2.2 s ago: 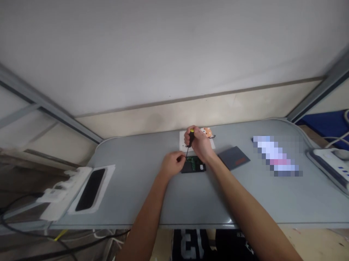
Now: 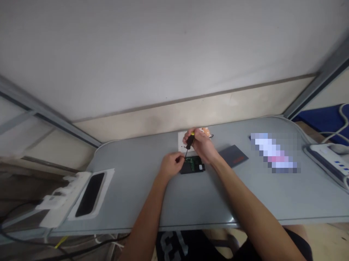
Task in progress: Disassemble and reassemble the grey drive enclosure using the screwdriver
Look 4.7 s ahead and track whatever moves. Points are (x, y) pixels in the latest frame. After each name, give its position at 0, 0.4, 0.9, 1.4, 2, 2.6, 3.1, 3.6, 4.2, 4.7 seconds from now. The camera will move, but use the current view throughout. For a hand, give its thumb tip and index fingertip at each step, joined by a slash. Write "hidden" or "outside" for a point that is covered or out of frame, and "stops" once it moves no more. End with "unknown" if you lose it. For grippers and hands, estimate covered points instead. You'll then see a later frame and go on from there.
right hand: (194, 130)/(192, 136) (192, 131)/(191, 135) (188, 134)/(186, 136) (191, 131)/(185, 135) (192, 129)/(185, 138) (194, 130)/(185, 133) (192, 132)/(184, 137) (194, 132)/(185, 136) stops

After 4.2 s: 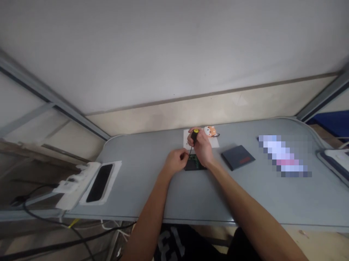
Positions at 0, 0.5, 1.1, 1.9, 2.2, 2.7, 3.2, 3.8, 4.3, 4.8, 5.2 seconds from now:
black and yellow screwdriver: (194, 138) (195, 139) (195, 138) (198, 136) (199, 135) (204, 132) (222, 127) (235, 127) (239, 128) (242, 137) (242, 152)
green circuit board: (198, 162) (198, 162) (198, 162) (198, 162) (198, 162) (198, 162) (198, 162) (198, 162) (198, 162) (200, 159) (210, 185)
left hand: (186, 155)/(189, 158) (186, 156)/(189, 158) (186, 156)/(189, 158) (186, 156)/(190, 156) (189, 156)/(191, 156) (187, 152)/(189, 154) (185, 148)/(186, 148) (199, 141)/(199, 141) (200, 144)/(201, 140) (206, 167)/(207, 151) (216, 192)/(218, 173)
right hand: (201, 129)/(192, 133) (202, 129)/(193, 133) (201, 129)/(193, 132) (205, 126)/(196, 129) (208, 124)/(198, 128) (214, 122)/(203, 126) (236, 117)/(228, 119) (245, 120)/(242, 118) (249, 119)/(245, 119) (233, 136)/(230, 134) (239, 154)/(231, 147)

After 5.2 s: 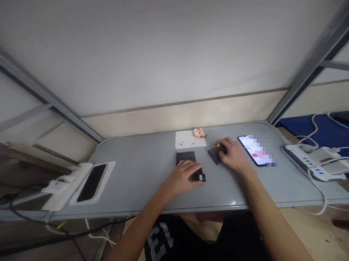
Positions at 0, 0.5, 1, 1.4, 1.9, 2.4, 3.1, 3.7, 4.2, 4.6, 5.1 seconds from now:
black and yellow screwdriver: (224, 149) (217, 148) (219, 151) stops
grey enclosure lid with red lettering: (219, 154) (213, 154) (210, 154) (208, 153) stops
left hand: (203, 182)/(204, 166) (194, 169)/(196, 158) (181, 165)/(180, 153) (181, 163)/(179, 151) (190, 171)/(190, 168) (186, 163)/(185, 164) (180, 163)/(179, 157) (179, 160)/(178, 154) (177, 160)/(178, 153) (179, 162)/(179, 153) (176, 157)/(177, 151)
right hand: (222, 151)/(216, 145) (212, 150)/(210, 144) (215, 153)/(210, 146) (211, 153)/(208, 146) (210, 153)/(207, 148) (209, 153)/(206, 150) (210, 153)/(207, 151) (211, 152)/(208, 151) (213, 154)/(208, 151) (212, 153)/(208, 150) (209, 153)/(207, 151)

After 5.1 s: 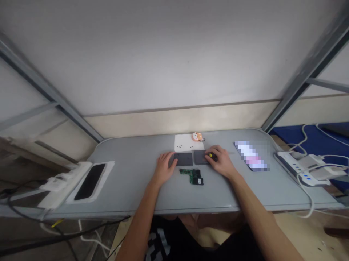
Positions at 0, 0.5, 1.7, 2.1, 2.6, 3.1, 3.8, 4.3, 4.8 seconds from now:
black and yellow screwdriver: (216, 156) (216, 157) (220, 155) (215, 160) (206, 177) (197, 157) (199, 159) (201, 159) (206, 137)
green circuit board: (194, 176) (194, 176) (194, 176) (194, 176) (192, 174) (185, 158) (187, 159) stops
left hand: (175, 159)/(176, 153) (172, 157)/(175, 153) (172, 157)/(175, 154) (171, 158)/(175, 154) (171, 161)/(175, 154) (172, 160)/(175, 154) (173, 160)/(176, 155) (173, 160)/(176, 155) (188, 150)/(190, 145)
right hand: (207, 156)/(206, 154) (207, 157)/(206, 155) (214, 155)/(210, 153) (206, 161)/(204, 159) (197, 185)/(195, 176) (189, 162)/(188, 158) (191, 164)/(189, 160) (191, 166)/(188, 160) (209, 126)/(207, 134)

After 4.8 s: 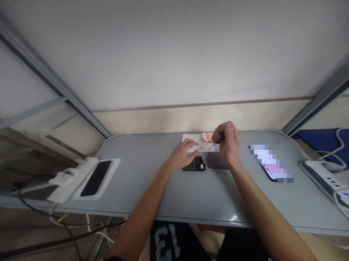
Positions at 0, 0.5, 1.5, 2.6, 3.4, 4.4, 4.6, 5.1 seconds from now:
black and yellow screwdriver: (220, 140) (213, 138) (220, 136) (216, 139) (208, 144) (204, 145) (207, 144) (211, 143)
left hand: (196, 152)/(199, 147) (202, 174)/(204, 156) (201, 172)/(204, 158) (198, 160)/(200, 154) (197, 167)/(202, 158) (200, 171)/(202, 160) (199, 171)/(203, 159) (200, 171)/(206, 157)
right hand: (225, 127)/(221, 136) (217, 133)/(216, 134) (227, 129)/(224, 132) (223, 130)/(217, 135) (208, 139)/(206, 142) (202, 143)/(203, 147) (203, 141)/(203, 145) (211, 133)/(208, 139)

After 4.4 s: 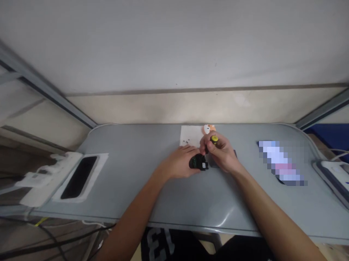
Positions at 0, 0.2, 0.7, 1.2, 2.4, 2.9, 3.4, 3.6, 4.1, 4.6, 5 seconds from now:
black and yellow screwdriver: (210, 144) (214, 144) (218, 142) (219, 138) (217, 141) (221, 140) (222, 140) (219, 138) (219, 138) (216, 140) (217, 137)
right hand: (207, 142)/(208, 146) (209, 139)/(208, 143) (220, 130)/(214, 135) (228, 124)/(215, 132) (218, 133)/(220, 137) (224, 128)/(220, 137) (225, 126)/(222, 135) (228, 123)/(217, 130) (226, 124)/(217, 130) (225, 126)/(215, 133) (226, 126)/(215, 130)

